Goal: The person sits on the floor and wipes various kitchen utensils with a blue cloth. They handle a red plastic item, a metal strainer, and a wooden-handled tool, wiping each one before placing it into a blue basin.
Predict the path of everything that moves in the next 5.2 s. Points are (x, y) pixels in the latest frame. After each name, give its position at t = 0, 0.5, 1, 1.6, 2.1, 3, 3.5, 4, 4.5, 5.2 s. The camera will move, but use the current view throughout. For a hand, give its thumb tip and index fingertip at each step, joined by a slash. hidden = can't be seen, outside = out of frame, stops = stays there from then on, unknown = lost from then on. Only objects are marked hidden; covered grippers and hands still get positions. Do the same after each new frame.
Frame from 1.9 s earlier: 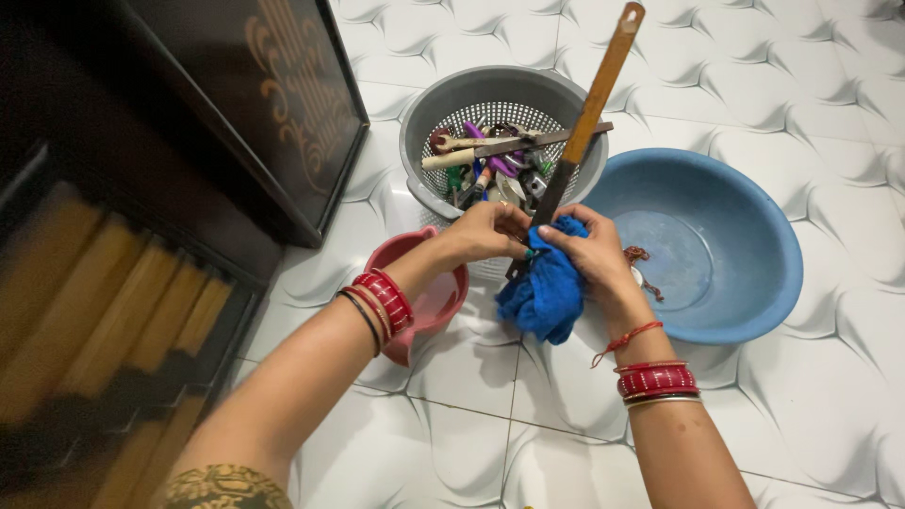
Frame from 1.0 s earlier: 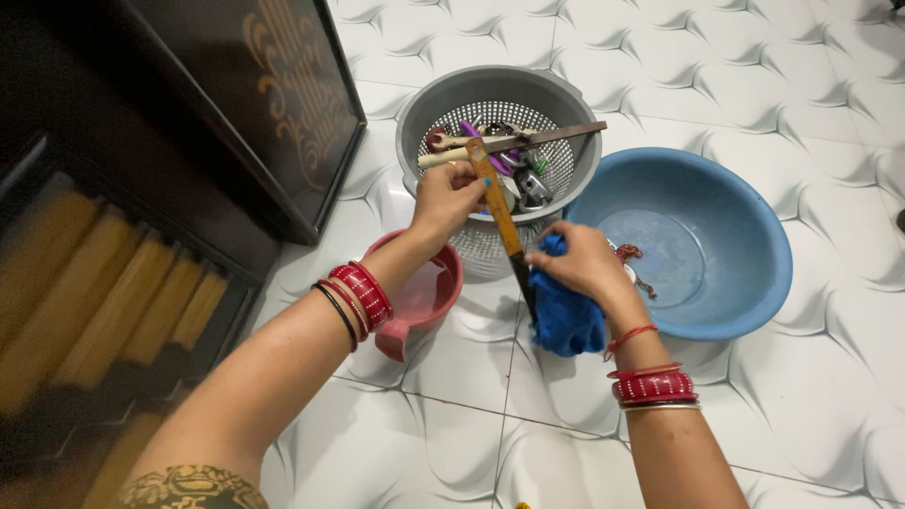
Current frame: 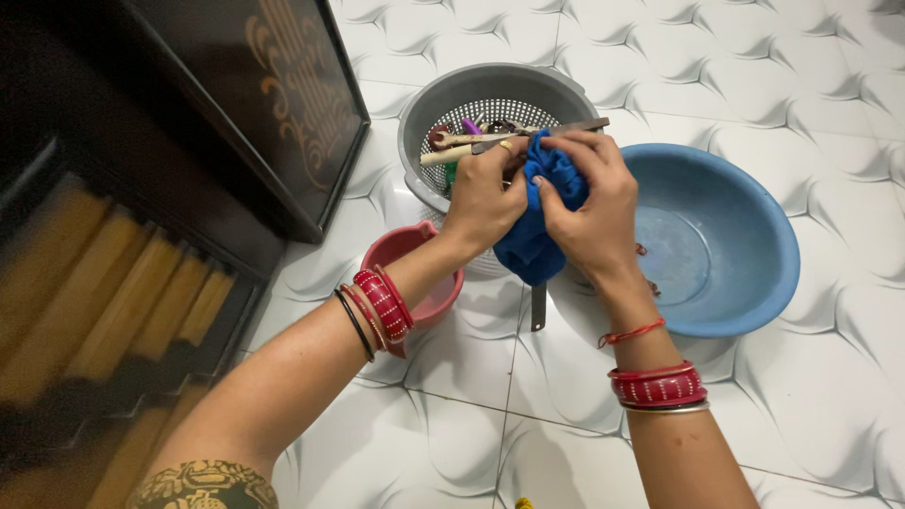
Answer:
long dark blade with yellow-brown handle: (537, 290) (540, 296) (539, 294) (538, 300) (523, 249) (539, 287) stops
blue cloth: (537, 219) (538, 225) (544, 219) (554, 215) (572, 185) (534, 203) (533, 211) (553, 208) (544, 196) (548, 201)
left hand: (528, 167)/(539, 144) (530, 174)/(539, 146) (531, 179)/(538, 151) (530, 170)/(532, 151) (506, 151)/(508, 130) (510, 160)/(526, 133) (514, 149)/(529, 135) (506, 144)/(522, 131) (529, 138)/(542, 128) (523, 146)/(539, 135)
right hand: (545, 182)/(547, 142) (549, 182)/(548, 142) (547, 173)/(544, 142) (590, 158)/(589, 138) (610, 159)/(644, 97) (545, 176)/(545, 143) (547, 170)/(549, 145) (591, 156)/(599, 139) (563, 164)/(570, 124) (569, 168)/(577, 151)

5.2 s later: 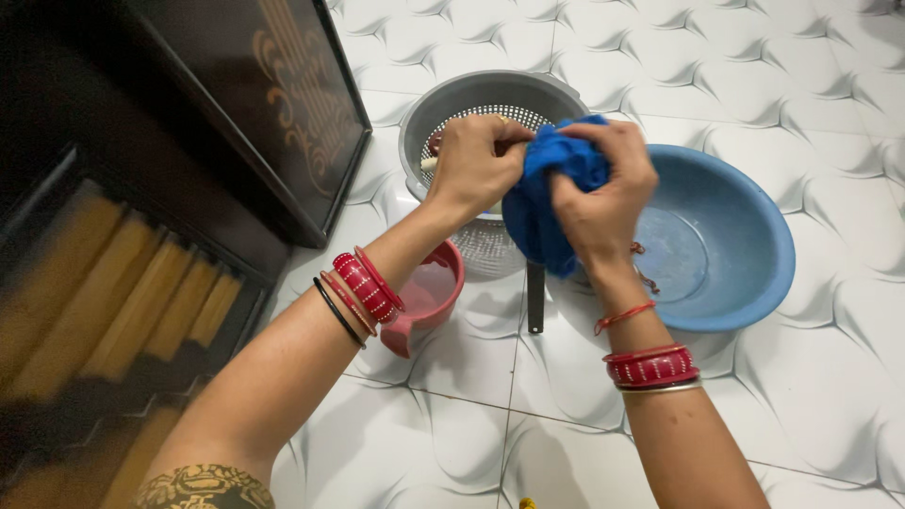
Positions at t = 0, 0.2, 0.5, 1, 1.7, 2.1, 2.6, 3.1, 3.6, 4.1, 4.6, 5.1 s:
long dark blade with yellow-brown handle: (534, 280) (535, 297) (525, 276) (530, 283) (537, 292) (531, 259) (556, 268) (541, 247) (531, 227) (521, 207) (511, 187) (556, 273)
blue cloth: (544, 195) (532, 215) (558, 206) (539, 193) (553, 198) (577, 189) (578, 176) (583, 168) (576, 178) (557, 184) (568, 194) (532, 186)
left hand: (520, 142)/(535, 131) (520, 147)/(533, 136) (508, 129)/(527, 121) (527, 132)/(530, 124) (505, 126)/(511, 119) (506, 123)/(519, 124) (535, 149)/(539, 117) (519, 146)/(530, 119) (519, 130)/(536, 119) (520, 153)/(534, 129) (489, 132)/(510, 121) (494, 137)/(512, 120)
right hand: (564, 162)/(572, 145) (541, 185)/(552, 161) (596, 169)/(587, 166) (527, 195)/(561, 144) (603, 155)/(602, 142) (642, 143)/(622, 132) (581, 164)/(610, 123) (615, 126)/(612, 115) (615, 141)/(639, 125) (582, 152)/(574, 126) (609, 135)/(619, 132) (526, 163)/(555, 126)

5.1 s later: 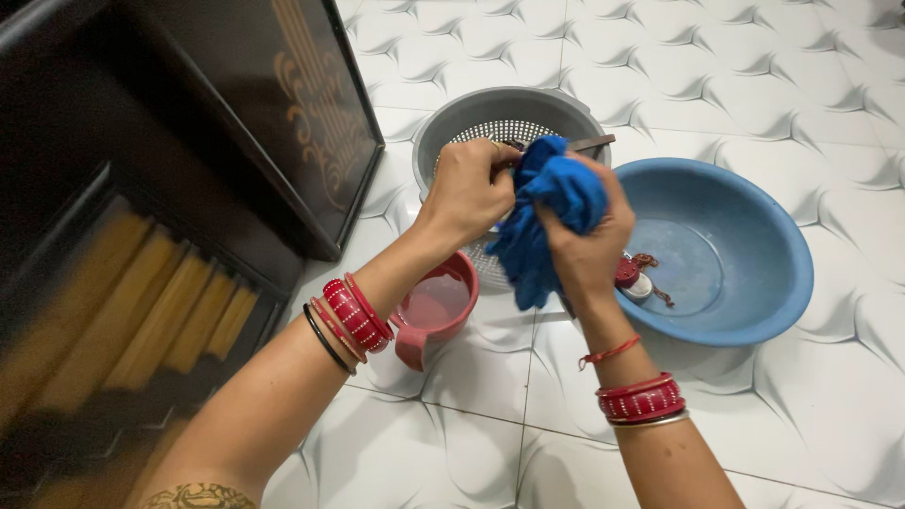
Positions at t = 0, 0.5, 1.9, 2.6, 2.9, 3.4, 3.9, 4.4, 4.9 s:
long dark blade with yellow-brown handle: (566, 304) (514, 200) (512, 192) (512, 210) (524, 226) (524, 219) (524, 211) (524, 204) (525, 194)
blue cloth: (540, 219) (538, 240) (530, 247) (537, 267) (557, 254) (517, 243) (531, 250) (533, 267) (532, 261)
left hand: (503, 171)/(520, 154) (495, 174)/(514, 155) (498, 180)/(517, 161) (492, 175)/(513, 155) (502, 171)/(510, 162) (510, 165)/(520, 158) (505, 171)/(522, 162) (514, 187)/(525, 170) (519, 197)/(536, 175)
right hand: (535, 196)/(562, 161) (540, 214)/(551, 180) (528, 236)/(528, 194) (530, 247)/(529, 213) (558, 227)/(573, 191) (526, 219)/(536, 176) (541, 214)/(552, 173) (543, 222)/(552, 198) (541, 223)/(550, 195)

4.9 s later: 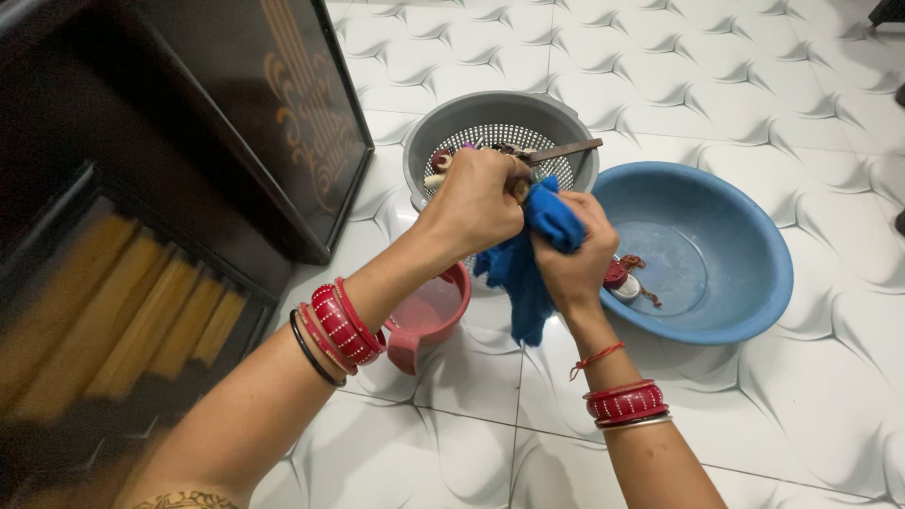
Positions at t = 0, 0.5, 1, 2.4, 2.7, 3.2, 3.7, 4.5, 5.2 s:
long dark blade with yellow-brown handle: (519, 191) (517, 203) (514, 215) (491, 213) (511, 245) (497, 217) (493, 190) (504, 214) (519, 244)
blue cloth: (526, 257) (520, 255) (523, 278) (519, 274) (556, 259) (518, 280) (510, 271) (524, 273) (530, 306)
left hand: (513, 194)/(530, 172) (521, 191)/(528, 172) (504, 186)/(509, 172) (480, 184)/(479, 201) (472, 181)/(481, 197) (484, 184)/(478, 202) (500, 191)/(493, 207) (496, 188)/(490, 203) (497, 206)/(493, 195)
right hand: (534, 220)/(544, 192) (529, 222)/(539, 181) (535, 248)/(544, 214) (528, 250)/(534, 220) (570, 220)/(600, 195) (522, 255)/(522, 233) (520, 250)/(519, 213) (535, 261)/(523, 230) (540, 272)/(541, 255)

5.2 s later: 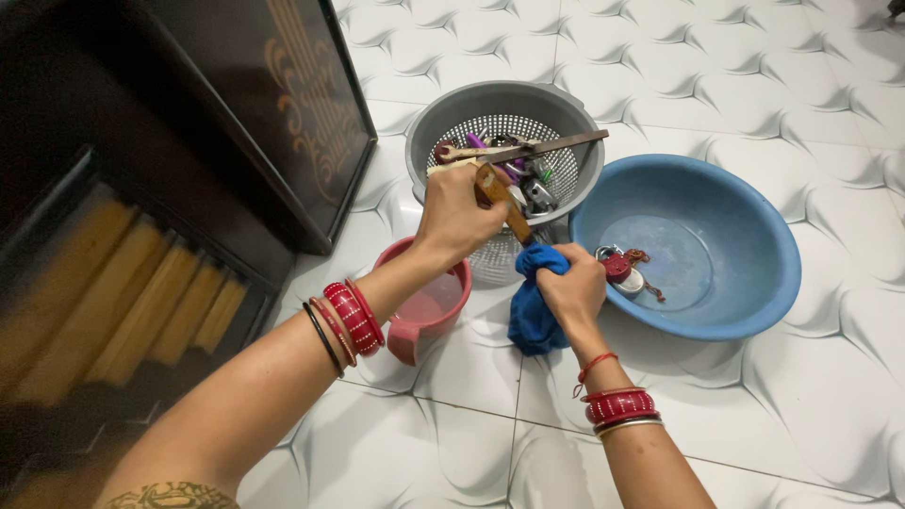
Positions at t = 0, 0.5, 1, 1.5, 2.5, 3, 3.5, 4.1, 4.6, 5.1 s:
long dark blade with yellow-brown handle: (525, 236) (522, 234) (496, 241) (500, 235) (503, 243) stops
blue cloth: (534, 300) (543, 288) (510, 308) (523, 269) (524, 303) (532, 324) (514, 307) (510, 309) (528, 328) (526, 326)
left hand: (503, 197)/(499, 185) (495, 204)/(500, 205) (489, 226)/(487, 218) (495, 218)/(497, 205) (483, 227)/(482, 214) (474, 234)/(476, 224) (477, 231)/(480, 220) stops
right hand: (545, 265)/(546, 248) (571, 240)/(570, 246) (518, 260)/(529, 246) (542, 247)/(551, 233) (539, 273)/(546, 258) (554, 292)/(564, 281) (527, 283)/(528, 260) (517, 286)/(523, 258) (550, 302)/(556, 282) (549, 293)/(551, 269)

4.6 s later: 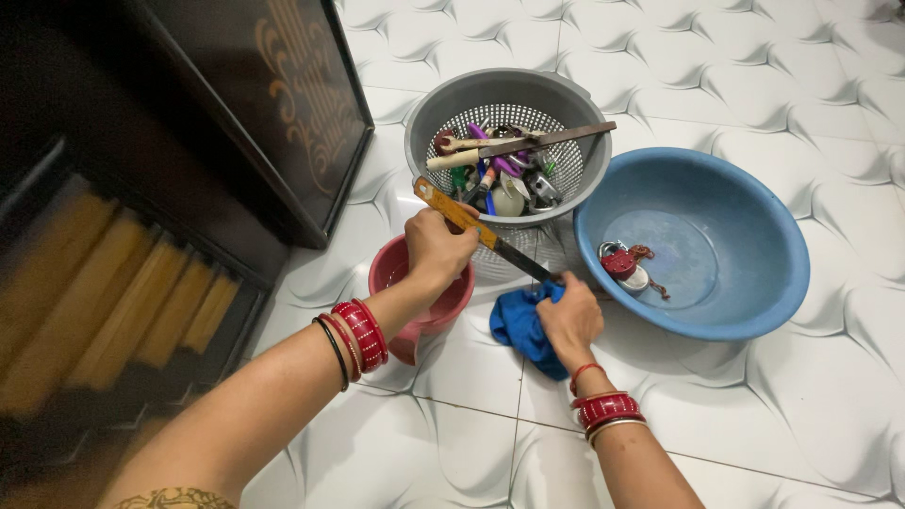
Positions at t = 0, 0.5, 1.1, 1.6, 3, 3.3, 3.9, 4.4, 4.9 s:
long dark blade with yellow-brown handle: (495, 242) (496, 241) (498, 243) (499, 244) (495, 247) (497, 247) (499, 245) (501, 232) (513, 247)
blue cloth: (526, 325) (523, 324) (527, 326) (511, 308) (517, 324) (510, 316) (520, 324) (492, 304) (504, 320)
left hand: (468, 227)/(473, 217) (473, 223)/(477, 211) (478, 226)/(481, 214) (477, 227)/(481, 215) (475, 229)/(478, 217) (475, 229)/(478, 217) (478, 228)/(482, 216) (498, 227)/(500, 214) (499, 231)/(503, 215)
right hand: (548, 299)/(554, 280) (547, 291)/(549, 266) (549, 286)/(555, 272) (522, 290)/(525, 259) (544, 300)/(547, 273) (529, 301)/(539, 272) (550, 295)/(559, 279) (514, 257)/(520, 231) (539, 281)/(546, 264)

